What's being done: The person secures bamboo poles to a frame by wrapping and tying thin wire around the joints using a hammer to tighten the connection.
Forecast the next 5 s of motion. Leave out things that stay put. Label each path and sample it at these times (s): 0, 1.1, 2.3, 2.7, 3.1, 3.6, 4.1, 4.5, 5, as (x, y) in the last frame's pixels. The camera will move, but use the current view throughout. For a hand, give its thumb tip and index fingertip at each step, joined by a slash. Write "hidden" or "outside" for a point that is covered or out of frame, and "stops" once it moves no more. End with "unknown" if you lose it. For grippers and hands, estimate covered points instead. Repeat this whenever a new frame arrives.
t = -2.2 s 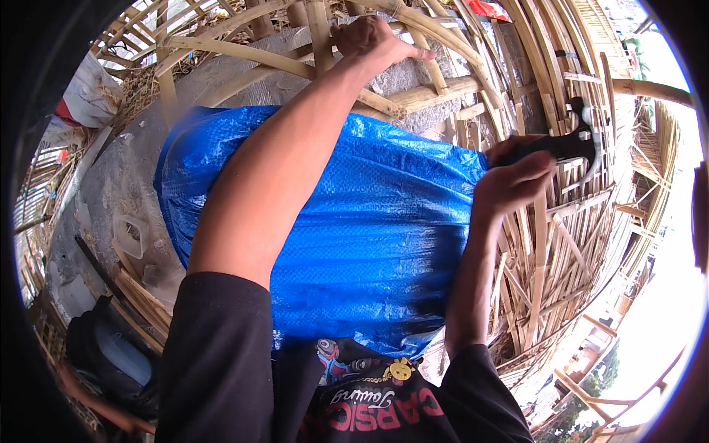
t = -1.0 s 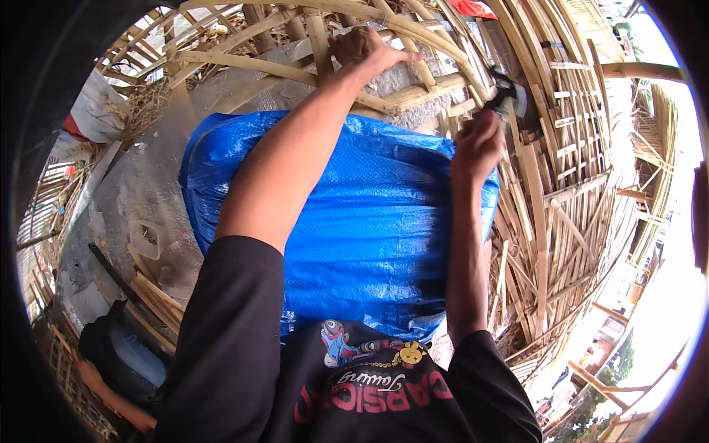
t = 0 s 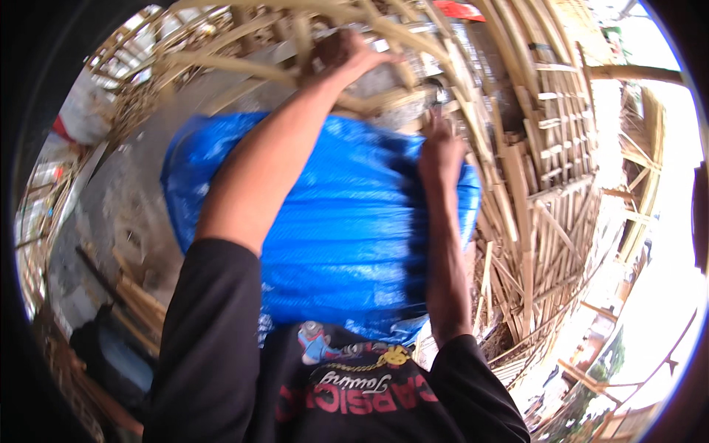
black claw hammer: (436, 102) (538, 126) (549, 143) (498, 116) (488, 142) (498, 151) (492, 149) (543, 176) hidden
bamboo lattice frame: (305, 50) (310, 55) (302, 58) (310, 50) (312, 27) (329, 4) outside outside hidden
left hand: (402, 63)/(347, 28) (408, 64)/(346, 30) (385, 55)/(337, 26) (410, 61)/(348, 24) (420, 55)/(345, 5) (438, 72)/(376, 37) (448, 71)/(404, 20) (459, 70)/(440, 0) (405, 1)/outside
right hand: (429, 115)/(433, 137) (524, 134)/(491, 133) (540, 142)/(508, 127) (499, 126)/(468, 133) (498, 142)/(477, 139) (502, 148)/(483, 144) (496, 144)/(479, 144) (556, 165)/(537, 160) unknown

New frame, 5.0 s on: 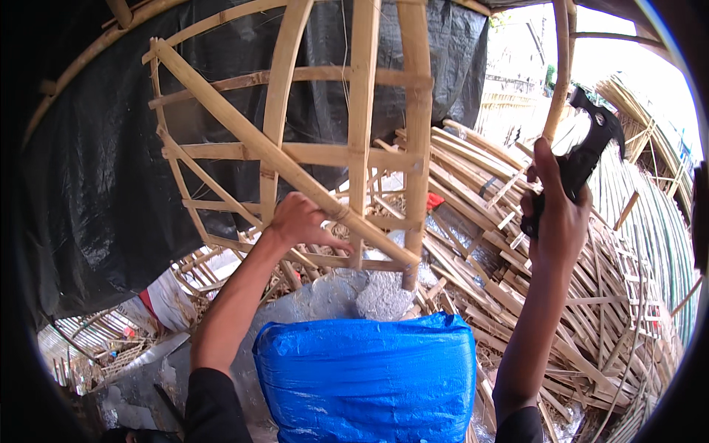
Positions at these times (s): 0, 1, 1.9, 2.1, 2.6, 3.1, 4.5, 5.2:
black claw hammer: (580, 161) (468, 231) (449, 249) (444, 256) (415, 277) stops
bamboo lattice frame: (305, 150) (307, 213) (340, 250) (334, 251) (318, 266) (319, 274) (324, 284) (324, 279)
left hand: (349, 250)/(337, 212) (246, 287)/(259, 258) (279, 275)/(293, 247) (280, 272)/(295, 244) (256, 283)/(272, 258) (261, 299)/(274, 277) (216, 404)/(216, 401) (198, 382)/(199, 378)
right hand: (540, 142)/(542, 164) (436, 247)/(454, 250) (430, 260)/(443, 263) (423, 265)/(436, 269) (392, 288)/(411, 292) stops

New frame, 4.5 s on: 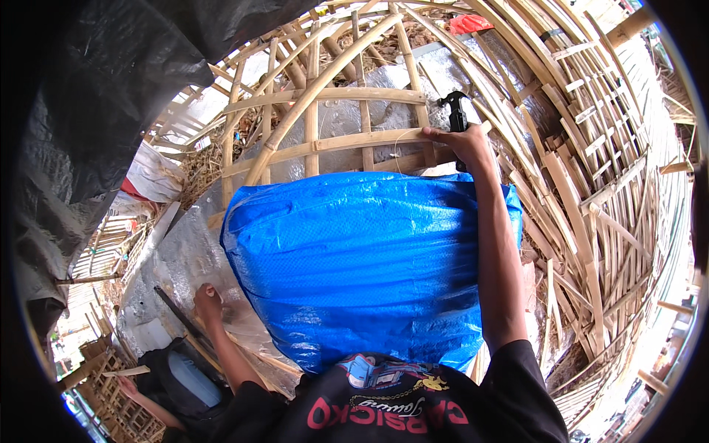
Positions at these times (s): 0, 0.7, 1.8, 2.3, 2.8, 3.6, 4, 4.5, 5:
black claw hammer: (458, 120) (457, 119) (461, 121) (462, 121) (464, 121) (482, 127) (500, 130) (503, 126) (522, 124)
left hand: (212, 288)/(212, 285) (184, 279)/(183, 275) (428, 147)/(415, 139) (386, 129)/(384, 119) (435, 106)/(433, 110) (412, 105)/(395, 92) (407, 101)/(389, 91) stops
right hand: (426, 133)/(452, 141) (426, 130)/(449, 136) (433, 131)/(445, 138) (433, 131)/(450, 142) (437, 132)/(456, 137) (480, 107)/(477, 126) (516, 104)/(501, 112) (492, 108)/(501, 112) (514, 101)/(526, 107)

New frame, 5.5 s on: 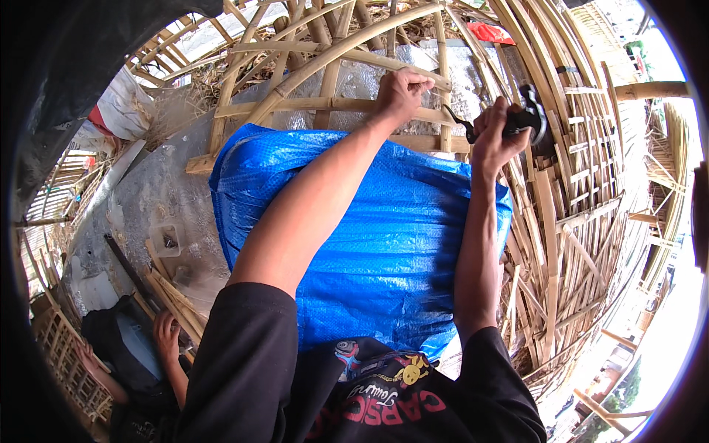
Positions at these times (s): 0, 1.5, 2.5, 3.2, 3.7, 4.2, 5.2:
black claw hammer: (521, 120) (486, 113) (550, 173) (493, 127) (486, 125) (486, 127) (478, 128)
left hand: (434, 84)/(431, 81) (426, 78)/(410, 53) (431, 84)/(417, 65) (451, 108)/(447, 89) (448, 107)/(447, 96) (448, 110)/(447, 99) (452, 117)/(445, 100)
right hand: (498, 100)/(503, 109) (470, 106)/(472, 122) (569, 176)/(568, 156) (467, 121)/(478, 142) (458, 123)/(471, 145) (458, 122)/(471, 146) (468, 139)/(470, 142)

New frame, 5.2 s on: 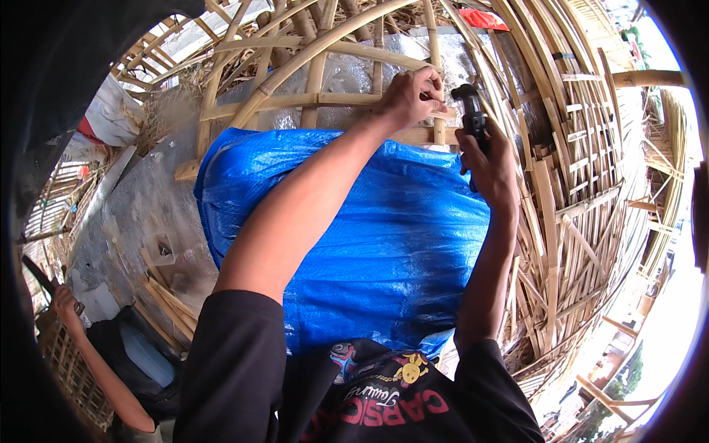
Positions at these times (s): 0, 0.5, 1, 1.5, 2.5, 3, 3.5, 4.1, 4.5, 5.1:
black claw hammer: (473, 120) (464, 112) (479, 104) (466, 107) (494, 103) (477, 126) (472, 124) (470, 128) (471, 129) (465, 125)
bamboo lattice frame: (321, 69) (319, 72) (319, 70) (316, 70) (315, 72) (318, 73) (318, 70) (327, 60) (332, 56) (313, 48)
left hand: (446, 108)/(437, 90) (449, 109)/(437, 86) (448, 110)/(439, 86) (448, 110)/(437, 85) (448, 112)/(435, 84) (449, 111)/(433, 85) (448, 107)/(434, 79) (307, 32)/(300, 25) (300, 32)/(288, 24) (294, 7)/(279, 2)
right hand: (463, 131)/(465, 134) (461, 123)/(471, 121) (471, 117)/(472, 127) (466, 118)/(465, 127) (484, 115)/(481, 127) (444, 134)/(463, 134) (436, 136)/(458, 131) (433, 135)/(462, 130) (434, 137)/(461, 136) (430, 135)/(463, 130)

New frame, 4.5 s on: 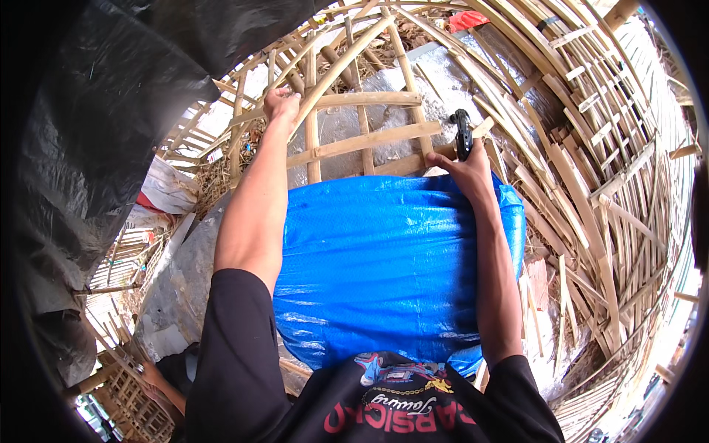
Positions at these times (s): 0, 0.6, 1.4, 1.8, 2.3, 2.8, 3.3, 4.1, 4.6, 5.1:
bamboo lattice frame: (321, 113) (297, 114) (301, 111) (289, 107) (309, 113) (324, 117) (323, 113) (323, 116) (328, 113) (329, 114)
left hand: (294, 97)/(282, 93) (272, 84)/(261, 81) (266, 73)/(256, 71) (272, 55)/(257, 54) (288, 84)/(276, 79) (307, 90)/(294, 84) (412, 99)/(408, 87) (432, 114)/(431, 111) (324, 74)/(322, 74) (308, 68)/(306, 71)
right hand: (427, 158)/(459, 147) (425, 157)/(459, 140) (431, 149)/(449, 147) (426, 148)/(444, 150) (422, 154)/(452, 145) (439, 149)/(461, 144) (440, 150)/(466, 147) (440, 148)/(462, 145) (440, 148)/(462, 145) (440, 147)/(462, 139)

